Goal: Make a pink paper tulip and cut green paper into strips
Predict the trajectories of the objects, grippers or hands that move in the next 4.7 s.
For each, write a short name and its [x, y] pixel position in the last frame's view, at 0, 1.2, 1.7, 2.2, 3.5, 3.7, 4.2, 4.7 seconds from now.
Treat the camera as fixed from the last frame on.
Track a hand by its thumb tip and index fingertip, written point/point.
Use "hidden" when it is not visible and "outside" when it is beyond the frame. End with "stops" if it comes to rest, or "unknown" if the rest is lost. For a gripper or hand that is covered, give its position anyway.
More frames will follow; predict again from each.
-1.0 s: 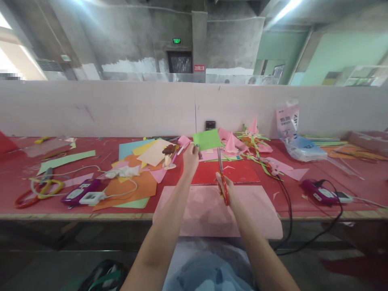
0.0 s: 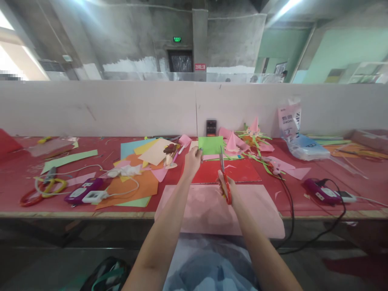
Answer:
green paper sheet: [211, 145] [212, 146] [211, 146] [216, 151] [220, 153] [220, 154] [219, 156] [207, 163]
scissors with red and yellow handles: [224, 176] [224, 176] [224, 176] [228, 174] [231, 174] [231, 174] [230, 175] [238, 175]
left hand: [180, 152]/[179, 158] [182, 153]/[180, 159] [182, 153]/[181, 159] [186, 157]/[182, 163] [190, 159]/[186, 164] [191, 159]/[187, 165] [190, 161]/[186, 166] [181, 169]/[180, 174]
right hand: [199, 173]/[198, 183] [197, 175]/[200, 187] [198, 175]/[201, 187] [203, 172]/[201, 183] [207, 170]/[202, 181] [206, 171]/[203, 182] [203, 173]/[206, 187] unknown

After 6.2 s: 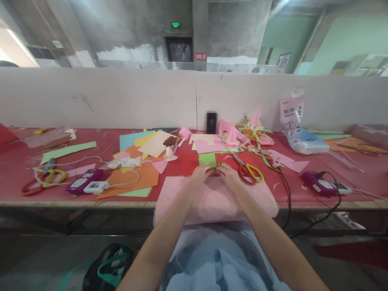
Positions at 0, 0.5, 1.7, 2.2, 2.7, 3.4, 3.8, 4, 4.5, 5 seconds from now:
green paper sheet: [207, 159] [207, 159] [216, 160] [215, 167] [214, 168] [218, 175] [218, 179] stops
narrow green paper offcut: [213, 170] [171, 143] [147, 166] stops
left hand: [192, 172]/[195, 170] [164, 157]/[165, 153] [190, 170]/[194, 171] [187, 164]/[188, 162] [189, 166]/[190, 168] [196, 173]/[196, 174] [197, 176]/[197, 175] [197, 175]/[197, 176] [196, 176]/[195, 178] [193, 171]/[193, 174]
right hand: [197, 171]/[194, 172] [201, 168]/[200, 167] [204, 164]/[203, 163] [200, 170]/[199, 166] [206, 175]/[204, 170] [202, 170]/[200, 167] [223, 182]/[217, 177] [223, 183]/[218, 178] [216, 187]/[212, 178] [208, 182]/[204, 175]

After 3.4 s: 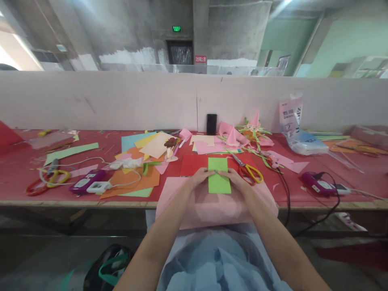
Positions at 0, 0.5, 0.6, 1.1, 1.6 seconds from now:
right hand: [202, 171]/[200, 167] [223, 183]/[217, 178] [223, 183]/[218, 178] [216, 187]/[212, 178] [207, 182]/[204, 175]

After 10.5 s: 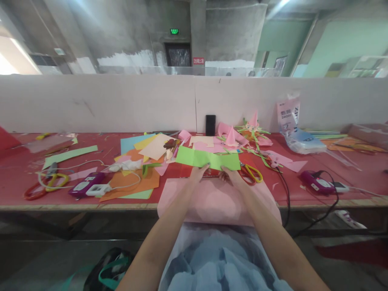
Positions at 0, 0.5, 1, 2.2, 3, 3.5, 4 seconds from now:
green paper sheet: [209, 159] [208, 160] [204, 161] [197, 165] [197, 166] [195, 166] [192, 162]
scissors with red and yellow handles: [247, 170] [247, 170] [247, 170] [247, 170] [241, 167] [239, 167] [236, 157]
left hand: [189, 166]/[189, 168] [190, 167]/[189, 170] [185, 165]/[186, 168] [191, 170]/[190, 182] [191, 171]/[191, 183] [192, 172]/[191, 184] [190, 166]/[191, 175]

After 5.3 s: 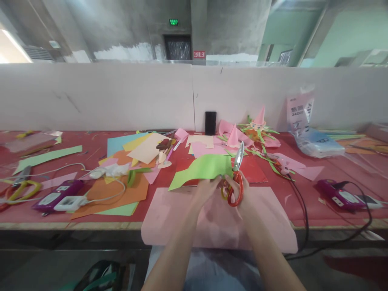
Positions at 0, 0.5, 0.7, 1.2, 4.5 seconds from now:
green paper sheet: hidden [197, 156] [198, 146] [204, 149] [204, 152]
scissors with red and yellow handles: [236, 175] [232, 182] [231, 190] [232, 188] hidden
right hand: [205, 176]/[210, 176] [203, 178]/[203, 176] [199, 184]/[201, 182] [199, 183]/[200, 180] unknown

